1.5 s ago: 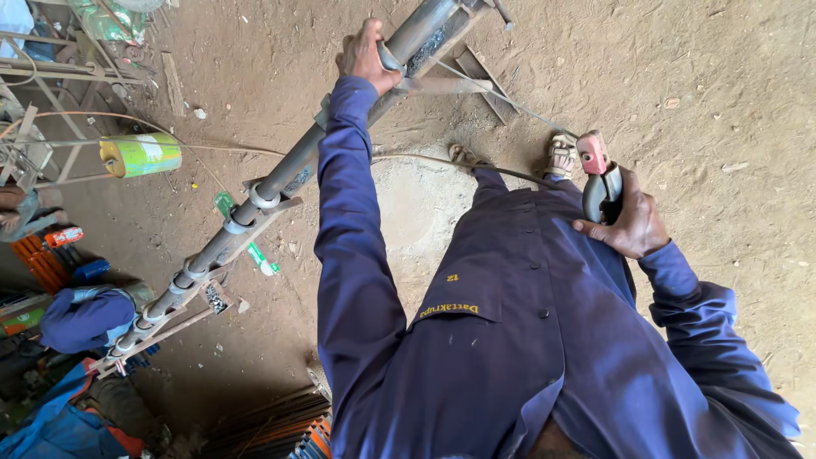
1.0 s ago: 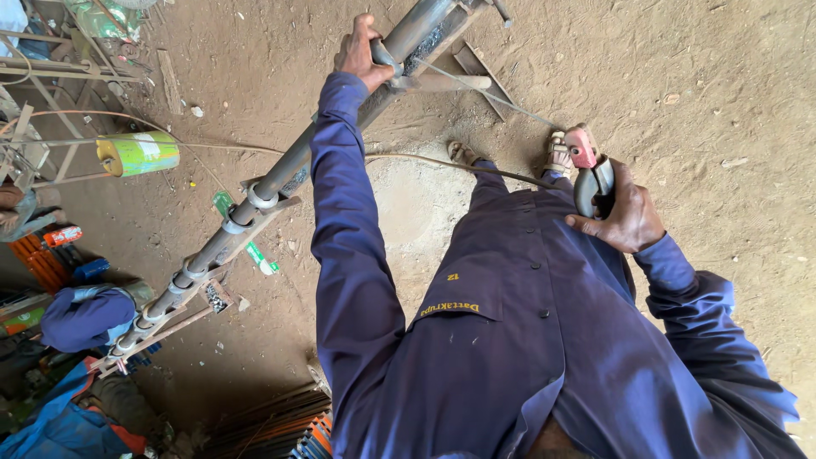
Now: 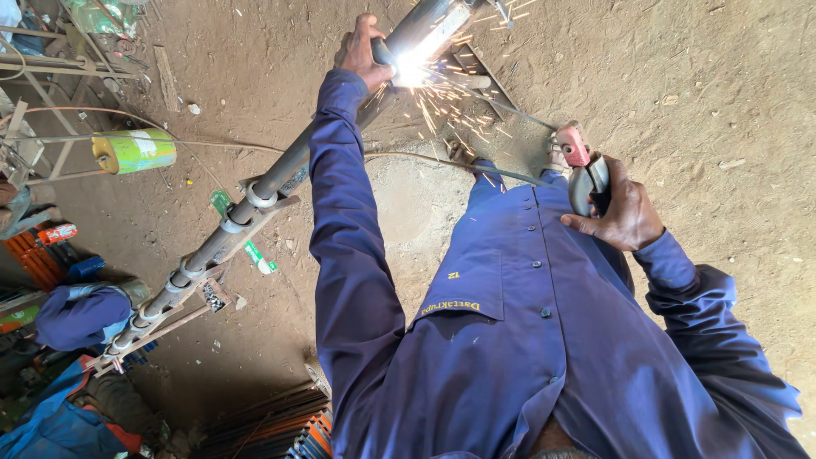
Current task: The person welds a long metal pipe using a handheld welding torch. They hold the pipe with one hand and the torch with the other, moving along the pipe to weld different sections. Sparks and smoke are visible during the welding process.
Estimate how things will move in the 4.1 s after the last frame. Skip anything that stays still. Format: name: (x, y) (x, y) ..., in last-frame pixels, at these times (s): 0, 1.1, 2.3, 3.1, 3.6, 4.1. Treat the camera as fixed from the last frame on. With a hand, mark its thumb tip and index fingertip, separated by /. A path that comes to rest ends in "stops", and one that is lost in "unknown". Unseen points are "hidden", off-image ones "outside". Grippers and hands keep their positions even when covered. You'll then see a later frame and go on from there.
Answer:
welding electrode holder with red tip: (585, 168) (588, 169) (634, 185) (639, 147) (694, 111) (613, 139)
black welding cable: (504, 173) (504, 173) (504, 173) (504, 173) (591, 190) (519, 205)
left hand: (388, 67)/(375, 15) (391, 71)/(374, 16) (398, 65)/(388, 30) (388, 94)/(378, 90) (521, 192)/(515, 182) (507, 208)/(503, 204)
right hand: (565, 221)/(599, 156) (568, 225)/(600, 158) (606, 236)/(651, 171) (614, 212)/(654, 124) (656, 198)/(690, 105) (595, 208)/(627, 113)

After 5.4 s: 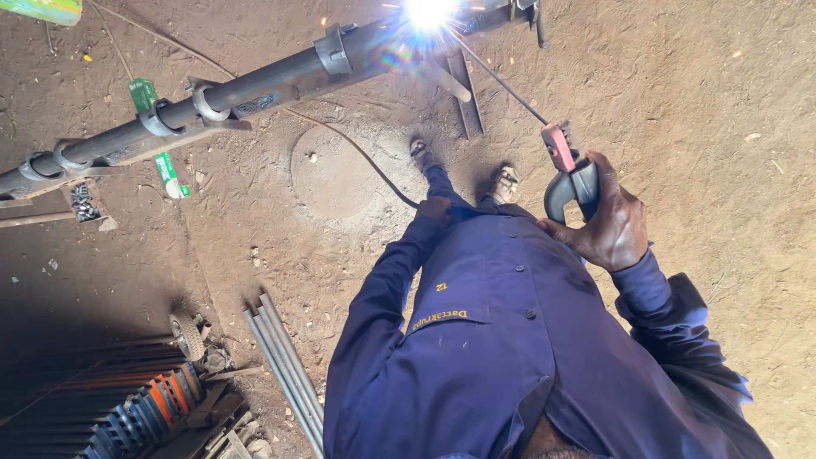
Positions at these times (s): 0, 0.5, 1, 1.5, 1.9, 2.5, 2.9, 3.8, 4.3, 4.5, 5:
welding electrode holder with red tip: (571, 172) (569, 174) (570, 174) (570, 174) (571, 173) (614, 171) (626, 172) outside outside outside outside
black welding cable: (414, 205) (414, 204) (414, 204) (414, 204) (415, 204) (454, 209) (467, 208) (523, 129) (606, 53) stops
left hand: (458, 211)/(453, 203) (456, 211)/(452, 203) (456, 211)/(452, 203) (457, 211)/(453, 202) (459, 210)/(454, 201) (457, 209)/(451, 202) (460, 206)/(452, 204) (483, 141)/(472, 133) (562, 89)/(543, 82) (573, 87)/(548, 86) (570, 92)/(543, 89)
right hand: (541, 225)/(593, 152) (540, 224)/(591, 151) (539, 224)/(589, 151) (540, 224)/(589, 151) (541, 224)/(591, 149) (573, 214)/(634, 153) (584, 216)/(645, 157) (685, 27)/outside outside outside outside

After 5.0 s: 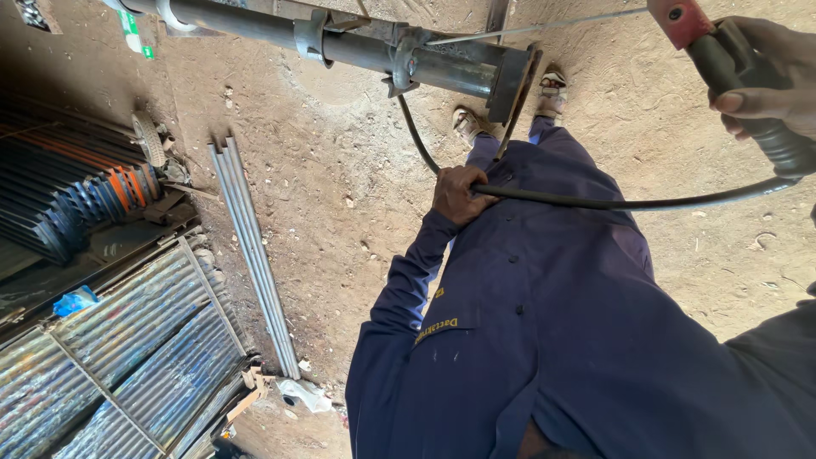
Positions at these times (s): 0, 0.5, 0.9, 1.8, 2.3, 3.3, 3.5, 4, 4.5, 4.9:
welding electrode holder with red tip: (719, 66) (708, 66) (706, 64) (699, 65) (669, 145) (411, 151) (394, 139) (285, 122) (237, 115) (228, 121)
black welding cable: (535, 196) (530, 197) (529, 197) (524, 196) (484, 174) (460, 105) stops
left hand: (501, 202)/(483, 187) (497, 203)/(480, 188) (496, 202)/(480, 185) (492, 201)/(476, 184) (463, 163)/(452, 145) (283, 72)/(249, 39) (241, 86)/(216, 75) (69, 53)/(68, 55) (51, 34)/(52, 34) (53, 23)/(54, 21)
right hand: (709, 106)/(726, 47) (697, 104)/(705, 57) (691, 106)/(700, 56) (686, 109)/(698, 56) (647, 182)/(661, 126) (390, 176)/(420, 131) (373, 164)/(401, 121) (271, 138)/(297, 103) (228, 134)/(250, 100) (225, 140)/(235, 106)

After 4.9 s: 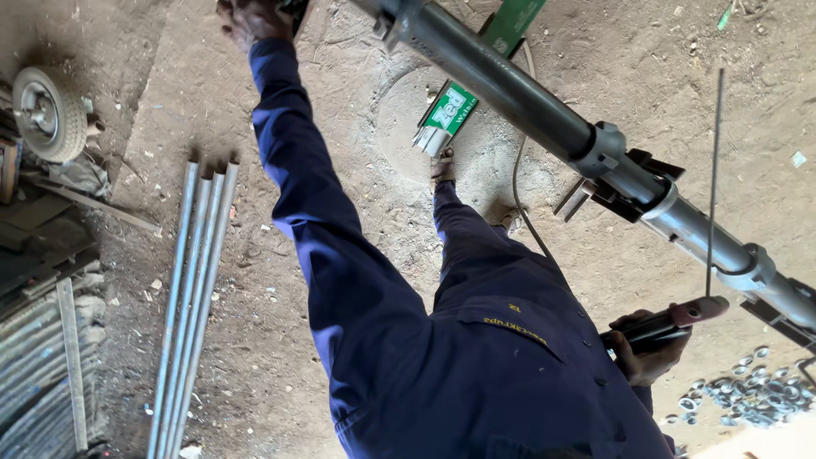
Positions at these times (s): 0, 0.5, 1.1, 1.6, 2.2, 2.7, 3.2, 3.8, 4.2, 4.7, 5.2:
welding electrode holder with red tip: (660, 326) (648, 334) (658, 378) (629, 397) (583, 374) (596, 366) (612, 362) (612, 349) stops
long metal pipe with collars: (504, 87) (504, 87) (504, 87) (504, 87) (504, 87) (523, 72) (523, 73) (525, 72) (524, 70) (518, 74) (511, 68)
left hand: (242, 10)/(234, 2) (234, 1)/outside (702, 276)/(716, 275) (732, 248)/(742, 249) (737, 246)/(744, 248) (674, 197)/(691, 186) (667, 200)/(680, 182) (668, 202)/(680, 188) (665, 202)/(675, 186) (664, 204)/(667, 186) (658, 196)/(658, 179)
right hand: (615, 329)/(668, 311) (602, 337)/(647, 329) (628, 373)/(661, 371) (612, 383)/(632, 394) (569, 352)/(590, 379) (576, 346)/(608, 382) (590, 340)/(624, 379) (588, 326)/(623, 367) stops

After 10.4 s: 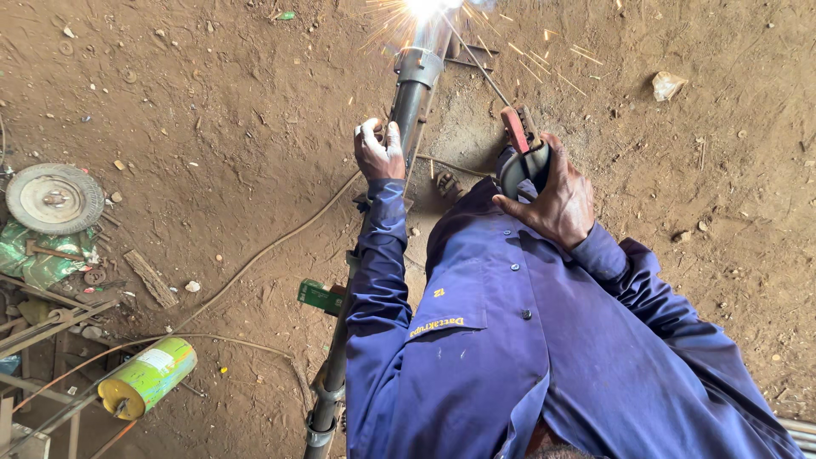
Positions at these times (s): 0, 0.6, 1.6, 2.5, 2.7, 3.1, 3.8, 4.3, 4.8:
welding electrode holder with red tip: (523, 156) (547, 150) (565, 77) outside outside outside (544, 2) (551, 8) (539, 3)
long metal pipe with collars: (353, 255) (353, 256) (353, 311) (350, 322) stops
left hand: (393, 123)/(377, 122) (393, 121)/(379, 122) (411, 93)/(392, 91) (380, 93)/(343, 106) (380, 93)/(353, 109) stops
right hand: (497, 202)/(550, 131) (509, 194)/(568, 127) (548, 126)/(575, 56) (556, 25)/outside (560, 22)/outside (562, 24)/(537, 1) (568, 42)/(543, 33) (567, 46)/(546, 48) (563, 35)/(540, 39)

